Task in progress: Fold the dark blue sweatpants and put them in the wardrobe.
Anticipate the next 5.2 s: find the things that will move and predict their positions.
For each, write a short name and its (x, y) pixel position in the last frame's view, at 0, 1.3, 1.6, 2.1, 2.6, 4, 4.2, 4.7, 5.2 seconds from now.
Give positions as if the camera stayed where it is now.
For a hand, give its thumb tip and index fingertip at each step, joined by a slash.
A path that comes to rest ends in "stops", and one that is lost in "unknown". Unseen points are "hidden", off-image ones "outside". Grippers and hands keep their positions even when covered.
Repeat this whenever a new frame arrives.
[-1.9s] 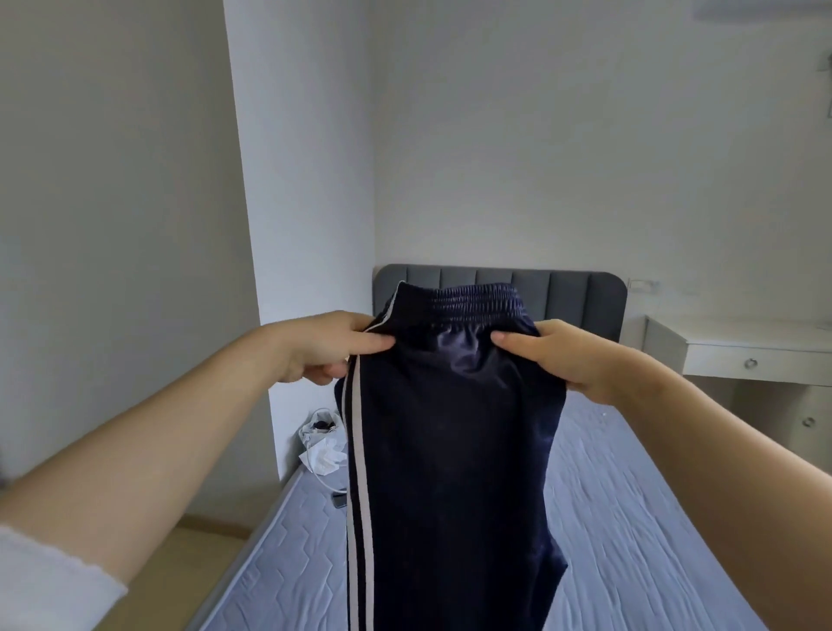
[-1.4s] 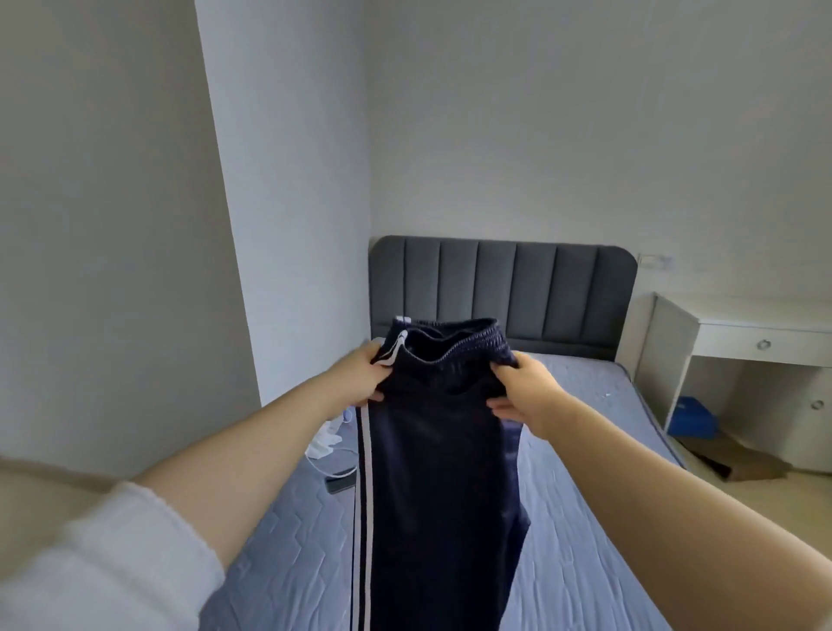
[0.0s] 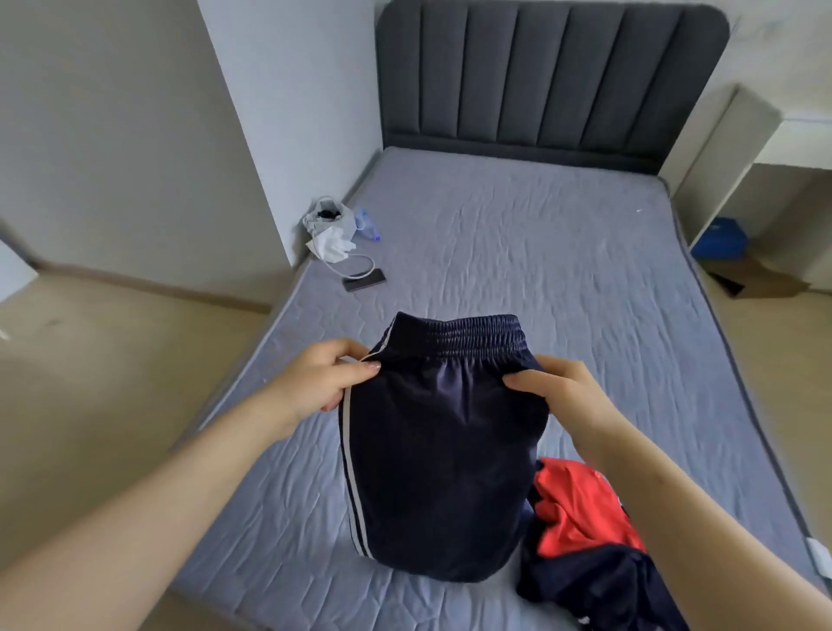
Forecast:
shiny navy sweatpants with white stripes: (442, 449) (423, 476) (423, 479) (425, 493) (425, 512) (422, 528) (419, 569) (424, 544) (423, 528)
left hand: (374, 363)/(375, 365) (373, 526)/(365, 511) (363, 565)/(353, 547) (364, 603)/(362, 611) (360, 628)/(360, 629) outside outside (383, 529)/(377, 530) (393, 546)/(358, 524)
right hand: (502, 382)/(489, 380) (458, 541)/(469, 534) (464, 581)/(464, 580) (471, 621)/(469, 620) (465, 628)/(466, 627) outside outside (467, 525)/(465, 527) (462, 539)/(493, 533)

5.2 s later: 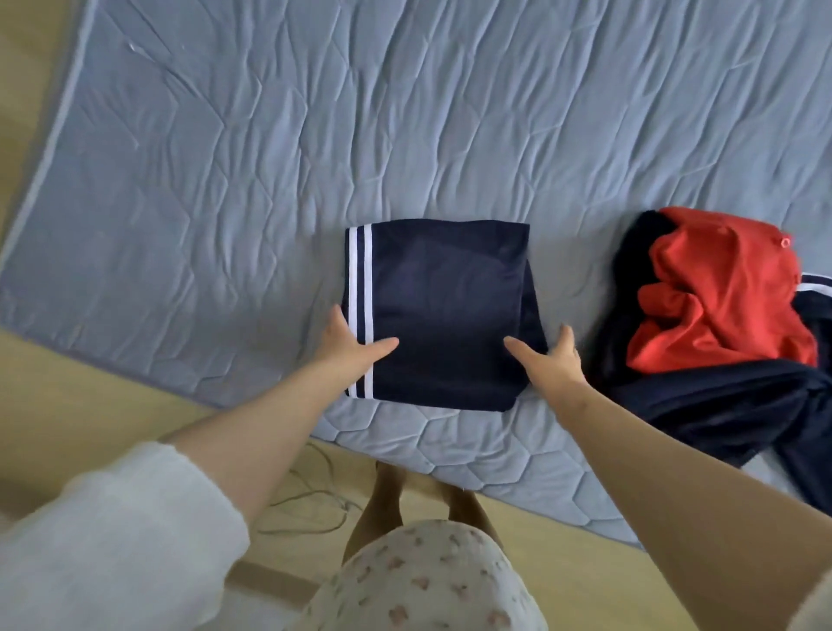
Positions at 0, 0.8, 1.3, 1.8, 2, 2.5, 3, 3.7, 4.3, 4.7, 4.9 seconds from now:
shiny navy sweatpants with white stripes: (442, 315) (418, 336) outside hidden hidden hidden hidden hidden hidden hidden hidden
left hand: (395, 339)/(340, 303) (371, 340)/(373, 348) outside unknown
right hand: (504, 335)/(552, 322) (464, 340)/(461, 358) outside/(10, 329) unknown

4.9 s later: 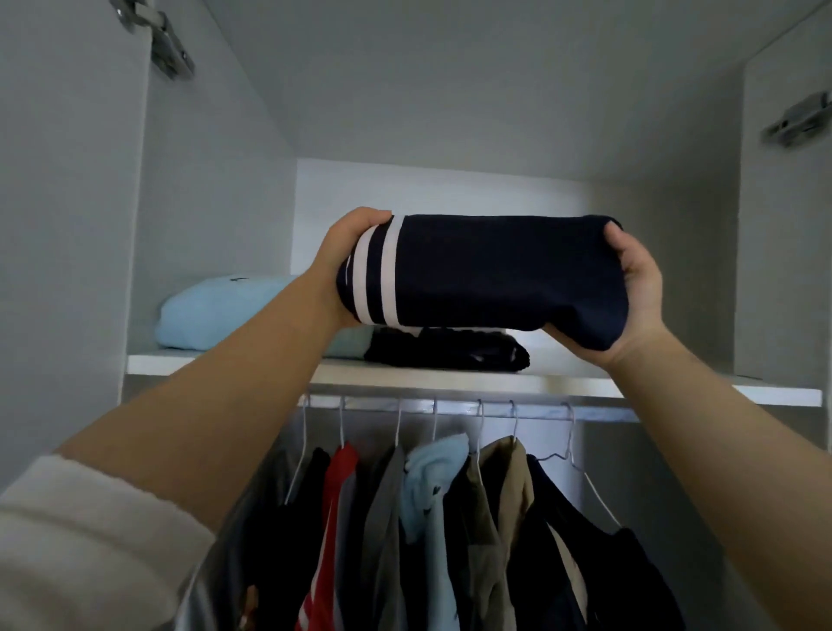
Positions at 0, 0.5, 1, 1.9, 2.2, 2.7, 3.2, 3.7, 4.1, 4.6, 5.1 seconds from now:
shiny navy sweatpants with white stripes: (490, 321) (461, 317) (454, 322) (471, 325) (471, 326) (463, 328) (473, 332) (468, 330) (443, 325) (443, 325) hidden

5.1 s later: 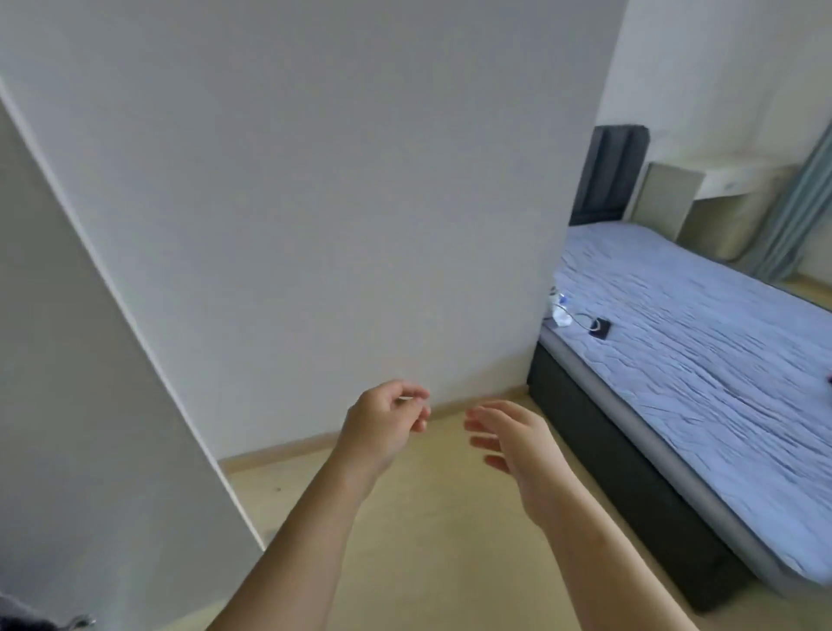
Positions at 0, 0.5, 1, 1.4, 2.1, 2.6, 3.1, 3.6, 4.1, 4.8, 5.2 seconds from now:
left hand: (414, 400)/(433, 400) (783, 494)/(811, 504) outside outside outside outside outside outside outside outside outside
right hand: (471, 410)/(463, 412) outside outside outside outside outside outside outside outside outside outside

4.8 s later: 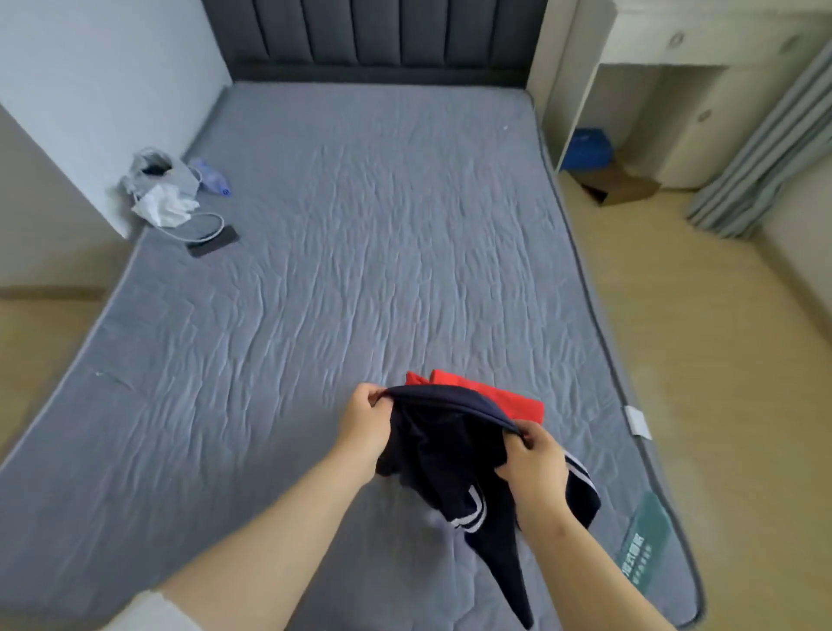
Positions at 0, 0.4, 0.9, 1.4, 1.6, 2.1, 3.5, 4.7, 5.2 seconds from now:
dark blue sweatpants with white stripes: (462, 462) (445, 334) (387, 386) (438, 442) (455, 393) (444, 365) (414, 406) outside (207, 46)
left hand: (384, 392)/(391, 392) (377, 182)/(383, 184) (375, 192)/(373, 187) (401, 370)/(388, 329) (416, 402)/(404, 356) (392, 320)/(400, 314) (395, 297)/(387, 229) unknown
right hand: (510, 434)/(494, 428) (571, 210)/(555, 219) (370, 334)/(393, 300) (461, 310)/(449, 323) (482, 200)/(462, 215) (503, 131)/(464, 142) (430, 268)/(419, 242) unknown

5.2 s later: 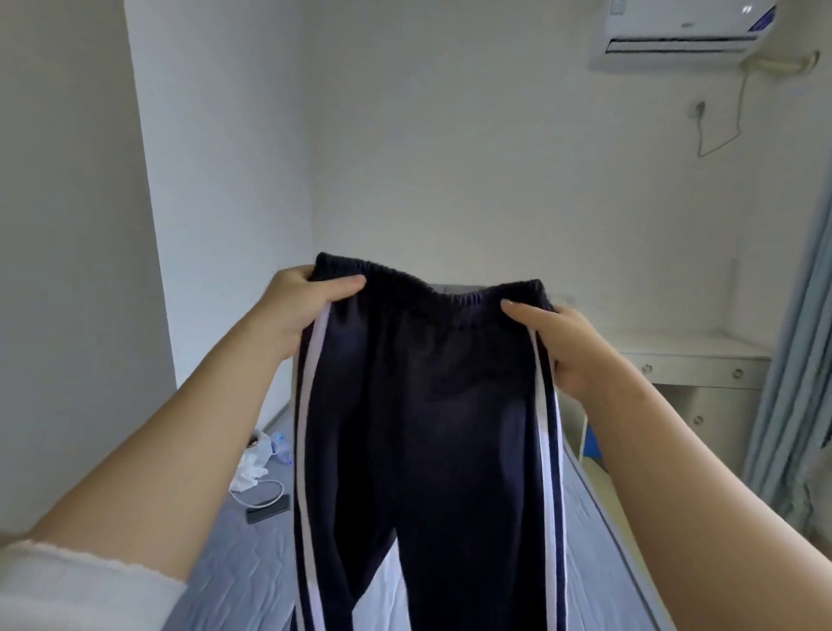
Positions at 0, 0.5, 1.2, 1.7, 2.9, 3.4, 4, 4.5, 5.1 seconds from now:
dark blue sweatpants with white stripes: (426, 449) (426, 468) (414, 486) (436, 529) (417, 533) (385, 529) (362, 514) (302, 397) (272, 449)
left hand: (366, 280)/(361, 278) (336, 351)/(340, 329) (335, 357)/(349, 333) (429, 410)/(433, 395) (394, 381)/(405, 370) (310, 449)/(326, 430) (277, 382)/(281, 393) (252, 265)/(260, 261) (203, 382)/(217, 373)
right hand: (496, 304)/(493, 309) (531, 356)/(507, 336) (498, 418)/(487, 417) (448, 415)/(449, 410) (424, 357)/(453, 380) (406, 397)/(403, 374) (394, 368)/(390, 375) (355, 267)/(342, 268) (327, 379)/(328, 388)

